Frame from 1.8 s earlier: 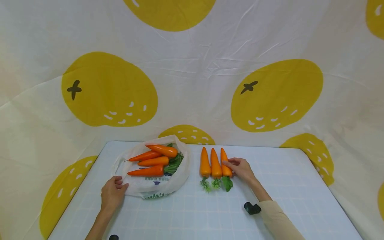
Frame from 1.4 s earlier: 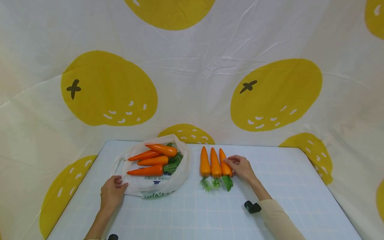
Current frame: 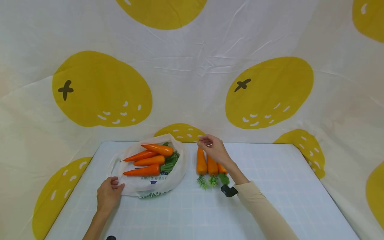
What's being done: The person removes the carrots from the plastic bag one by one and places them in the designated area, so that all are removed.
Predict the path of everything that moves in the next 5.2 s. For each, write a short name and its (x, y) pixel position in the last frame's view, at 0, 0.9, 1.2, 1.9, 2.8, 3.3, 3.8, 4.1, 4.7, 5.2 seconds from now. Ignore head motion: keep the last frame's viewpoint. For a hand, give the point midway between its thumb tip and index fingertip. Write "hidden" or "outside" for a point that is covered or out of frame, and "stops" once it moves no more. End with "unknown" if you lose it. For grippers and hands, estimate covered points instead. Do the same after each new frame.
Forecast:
red-orange carrot with green stalks: (145, 171) (145, 171) (145, 171) (145, 171) (142, 171) (142, 164) (144, 153) (150, 145) (166, 141) (181, 142)
right hand: (198, 143) (170, 145) (159, 150) (142, 170) (143, 173) (145, 167) (145, 160) (148, 154) (164, 146) (179, 145)

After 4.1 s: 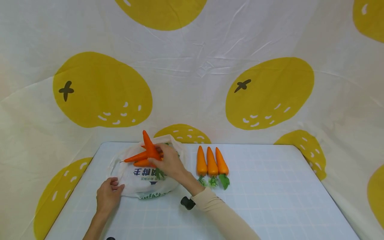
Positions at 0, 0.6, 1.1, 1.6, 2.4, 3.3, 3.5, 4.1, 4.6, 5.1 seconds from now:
red-orange carrot with green stalks: (150, 146) (165, 142) (181, 142) (195, 144) (220, 145) (234, 156) (234, 158) (231, 160) stops
right hand: (148, 154) (163, 146) (179, 145) (194, 147) (221, 147) (236, 156) (236, 159) (233, 161) (234, 161) (234, 155)

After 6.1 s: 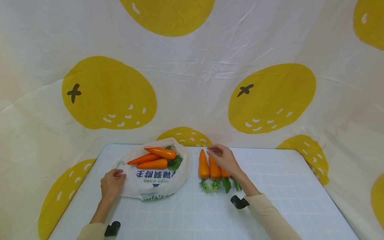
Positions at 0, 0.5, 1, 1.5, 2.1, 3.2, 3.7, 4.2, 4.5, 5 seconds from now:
orange carrot with dark broad leaves: (154, 164) (154, 164) (154, 164) (154, 164) (152, 164) (150, 169) (149, 171) (150, 161) (154, 155) (163, 148)
right hand: (207, 152) (188, 149) (170, 152) (156, 158) (150, 161) (150, 170) (150, 175) (150, 167) (153, 160) (161, 151)

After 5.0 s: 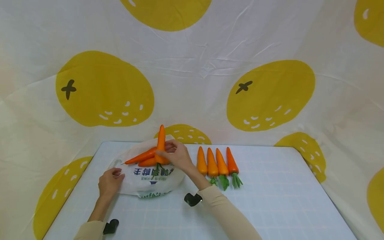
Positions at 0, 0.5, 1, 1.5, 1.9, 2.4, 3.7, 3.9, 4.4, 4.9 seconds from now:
orange carrot with dark broad leaves: (161, 145) (173, 142) (189, 142) (204, 144) (218, 146) (231, 149) (244, 161) (242, 162) stops
right hand: (159, 149) (173, 144) (189, 144) (205, 146) (219, 147) (234, 148) (246, 162) (244, 162) (242, 165) (242, 159)

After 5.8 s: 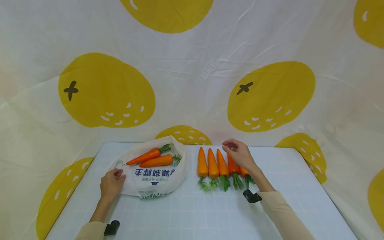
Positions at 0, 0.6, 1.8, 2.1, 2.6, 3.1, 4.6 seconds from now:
orange carrot with pale frilly leaves: (158, 161) (158, 161) (158, 161) (158, 161) (153, 162) (152, 165) (155, 147)
right hand: (223, 147) (205, 143) (160, 151) (155, 155) (153, 161) (154, 165) (152, 149)

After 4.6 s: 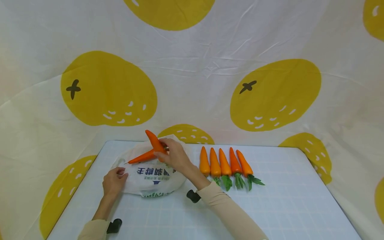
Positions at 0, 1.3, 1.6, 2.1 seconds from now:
orange carrot with pale frilly leaves: (157, 146) (183, 136) (180, 138) (180, 139)
left hand: (122, 174) (123, 174) (140, 164) (161, 160)
right hand: (154, 148) (181, 136) (178, 139) (178, 140)

